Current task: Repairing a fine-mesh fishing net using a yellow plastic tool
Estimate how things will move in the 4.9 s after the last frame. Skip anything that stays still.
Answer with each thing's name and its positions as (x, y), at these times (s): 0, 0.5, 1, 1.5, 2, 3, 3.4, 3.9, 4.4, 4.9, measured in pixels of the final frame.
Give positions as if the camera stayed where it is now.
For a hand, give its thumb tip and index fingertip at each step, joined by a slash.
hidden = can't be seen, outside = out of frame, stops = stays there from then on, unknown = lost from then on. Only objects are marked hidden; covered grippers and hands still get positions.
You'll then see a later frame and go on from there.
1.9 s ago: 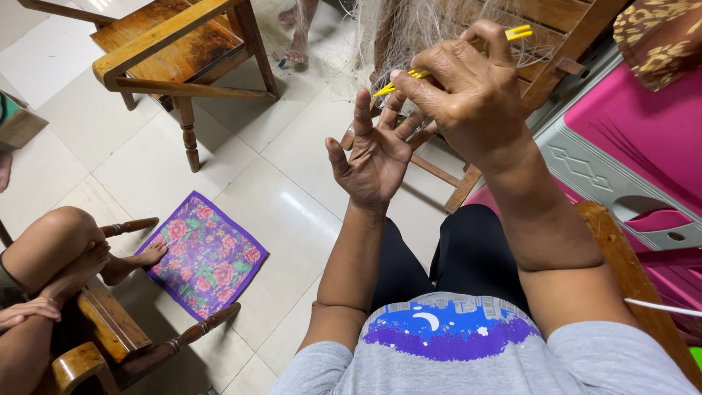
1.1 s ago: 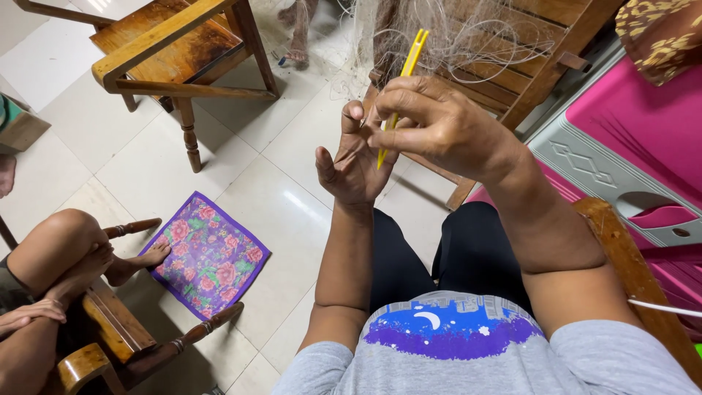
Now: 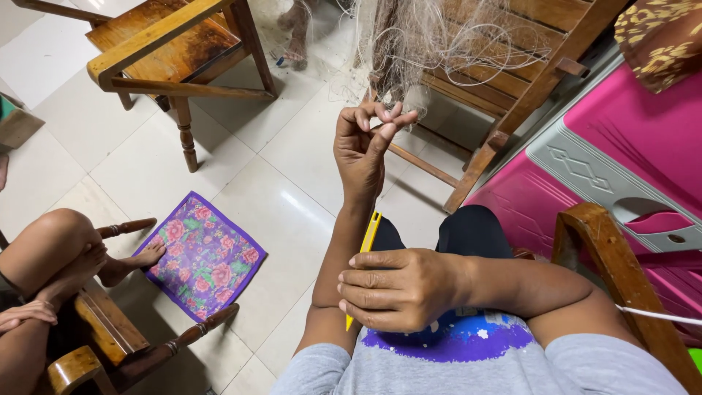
yellow plastic netting needle: (362, 270) (466, 118) (436, 47) (422, 84) (371, 222) (427, 275) (489, 170) (519, 185) (511, 166) (495, 93)
left hand: (390, 128)/(367, 132) (375, 123)/(361, 131) (380, 128)/(368, 138) (382, 134)/(366, 140) (376, 122)/(358, 131) (386, 124)/(370, 138) (381, 123)/(366, 137) (379, 125)/(363, 136) (399, 137)/(369, 137) (367, 125)/(366, 126)
right hand: (350, 314)/(346, 306) (407, 142)/(399, 136) (395, 96)/(402, 95) (391, 143)/(379, 141) (358, 280)/(352, 276) (502, 322)/(502, 321) (449, 164)/(465, 111) (449, 182)/(438, 173) (451, 142)/(440, 141) (447, 143)/(396, 89)

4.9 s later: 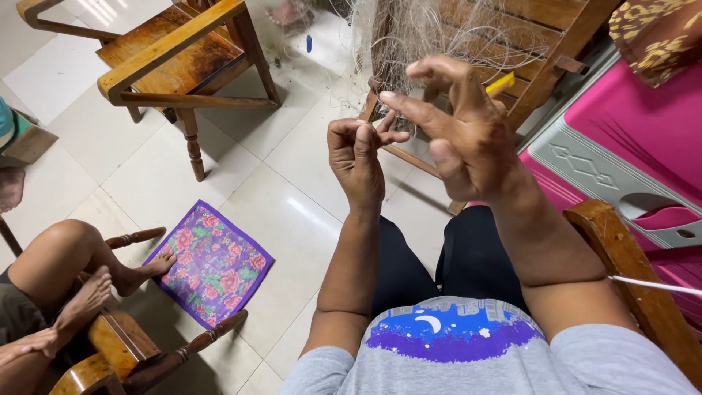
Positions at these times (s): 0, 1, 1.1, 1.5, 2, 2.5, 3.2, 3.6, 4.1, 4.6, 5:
yellow plastic netting needle: (483, 93) (461, 86) (460, 87) (434, 94) (376, 151) (515, 117) (470, 174) (494, 112) (425, 39) (410, 55) (405, 71)
left hand: (364, 129)/(363, 130) (363, 130)/(365, 129) (365, 129)/(369, 129) (362, 125)/(369, 127) (373, 124)/(377, 122) (368, 127)/(371, 126) (392, 140)/(372, 131) (386, 129)/(365, 130) (388, 131)/(371, 133) (387, 137)/(367, 136) (383, 146)/(354, 139)
right hand: (438, 143)/(388, 93) (392, 99)/(388, 94) (395, 100)/(384, 96) (391, 115)/(384, 110) (364, 189)/(367, 189) (435, 107)/(435, 91) (407, 205)/(409, 204) (477, 108)/(431, 66) (398, 71)/(408, 87) (383, 122)/(391, 112) (381, 135)/(370, 136)

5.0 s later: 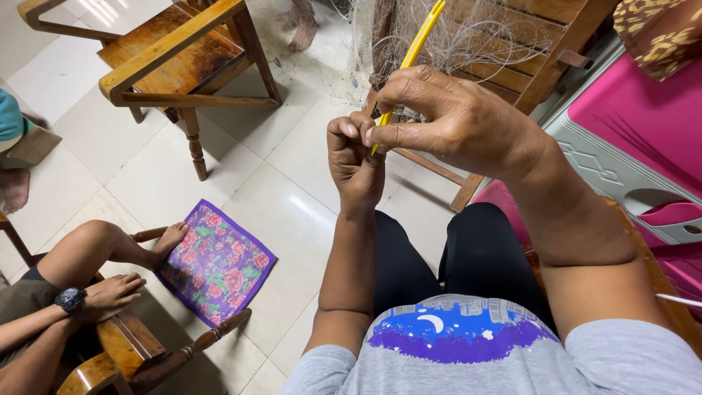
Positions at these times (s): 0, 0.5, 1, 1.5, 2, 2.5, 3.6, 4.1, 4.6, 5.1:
yellow plastic netting needle: (405, 68) (389, 94) (346, 246) (342, 290) (444, 168) (452, 125) (475, 85) (477, 85) (487, 106) (480, 111)
fine-mesh fishing net: (404, 37) (408, 42) (413, 45) (415, 45) (412, 46) (413, 47) (410, 52) stops
left hand: (383, 144)/(354, 137) (377, 165)/(347, 139) (373, 182)/(353, 136) (383, 166)/(371, 134) (384, 150)/(355, 127) (391, 122)/(356, 121) (379, 118)/(358, 121) (382, 121)/(362, 127) (388, 126)/(373, 131) (382, 128)/(376, 132)
right hand: (382, 134)/(370, 135) (370, 146)/(366, 140) (334, 293)/(334, 292) (329, 331)/(342, 331) (450, 173)/(447, 177) (446, 122)/(446, 124) (471, 81)/(476, 77) (472, 80)/(474, 77) (450, 100)/(448, 107) (446, 104)/(435, 115)

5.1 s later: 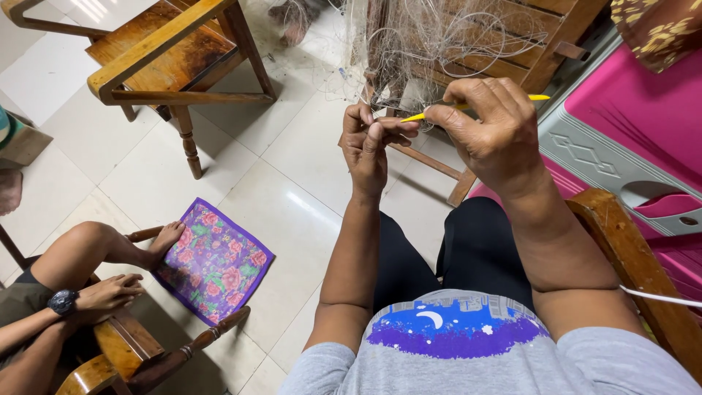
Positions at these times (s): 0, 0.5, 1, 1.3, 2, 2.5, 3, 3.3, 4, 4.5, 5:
yellow plastic netting needle: (474, 105) (429, 125) (429, 119) (384, 172) (367, 227) (478, 44) (454, 62) (431, 97) (443, 183) (443, 170) (444, 191)
left hand: (375, 123)/(370, 127) (354, 135)/(376, 122) (350, 141)/(388, 118) (358, 127)/(385, 115) (394, 120)/(389, 123) (385, 118)/(384, 122) (384, 116)/(386, 119) (388, 122)/(390, 118) (399, 119)/(400, 117) (393, 119)/(394, 115) (371, 120)/(380, 119)
right hand: (440, 98)/(429, 110) (388, 132)/(398, 125) (392, 132)/(391, 118) (366, 211)/(357, 208) (359, 280)/(355, 289) (425, 75)/(420, 77) (429, 92)/(414, 101) (390, 130)/(387, 138) (455, 254)/(462, 243) (414, 161)/(406, 154) (417, 170)/(399, 162)

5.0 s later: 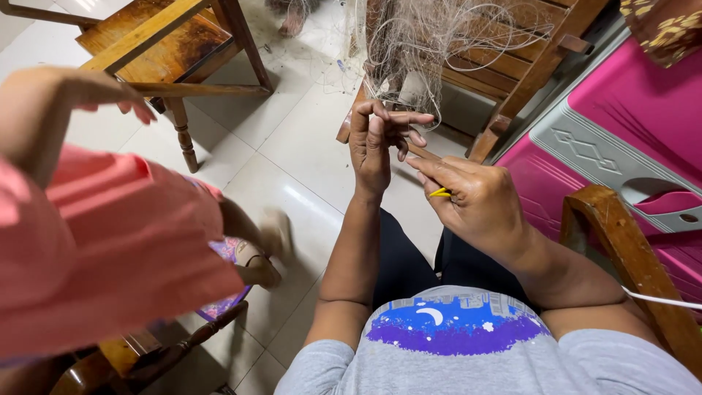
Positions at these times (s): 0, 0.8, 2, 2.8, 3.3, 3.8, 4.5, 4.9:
yellow plastic netting needle: (448, 192) (480, 190) (485, 178) (447, 197) (454, 191) (456, 187) (453, 186) (458, 195)
left hand: (372, 117)/(381, 116) (369, 124)/(383, 120) (316, 159)/(344, 129) (333, 160)/(364, 136) (319, 148)/(352, 129) (314, 145)/(347, 125) (350, 148)/(366, 122) (422, 156)/(398, 130)
right hand: (420, 170)/(402, 162) (434, 181)/(424, 189) (448, 168)/(437, 171) (401, 195)/(391, 199) (408, 186)/(395, 188) (410, 183)/(400, 185) (410, 181)/(397, 186) (408, 205)/(401, 193)

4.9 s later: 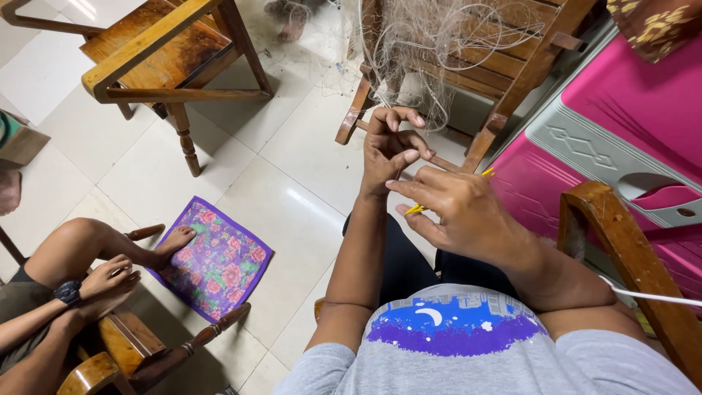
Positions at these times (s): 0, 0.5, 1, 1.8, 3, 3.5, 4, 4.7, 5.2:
yellow plastic netting needle: (450, 191) (436, 180) (415, 235) (456, 125) (432, 141) (423, 136) (496, 132) (522, 218) (467, 108)
left hand: (417, 154)/(393, 129) (337, 162)/(360, 117) (409, 144)/(381, 127) (386, 164)/(385, 124) (358, 154)/(402, 125) (364, 169)/(407, 127) (405, 139)/(388, 124) (400, 130)/(379, 124) (396, 116)/(381, 126)
right hand: (401, 202)/(394, 190) (439, 189)/(423, 170) (418, 240)/(384, 239) (460, 128)/(446, 114) (428, 140)/(432, 139) (429, 128)/(422, 127) (469, 148)/(491, 101) (444, 181)/(432, 181) (435, 186)/(386, 91)

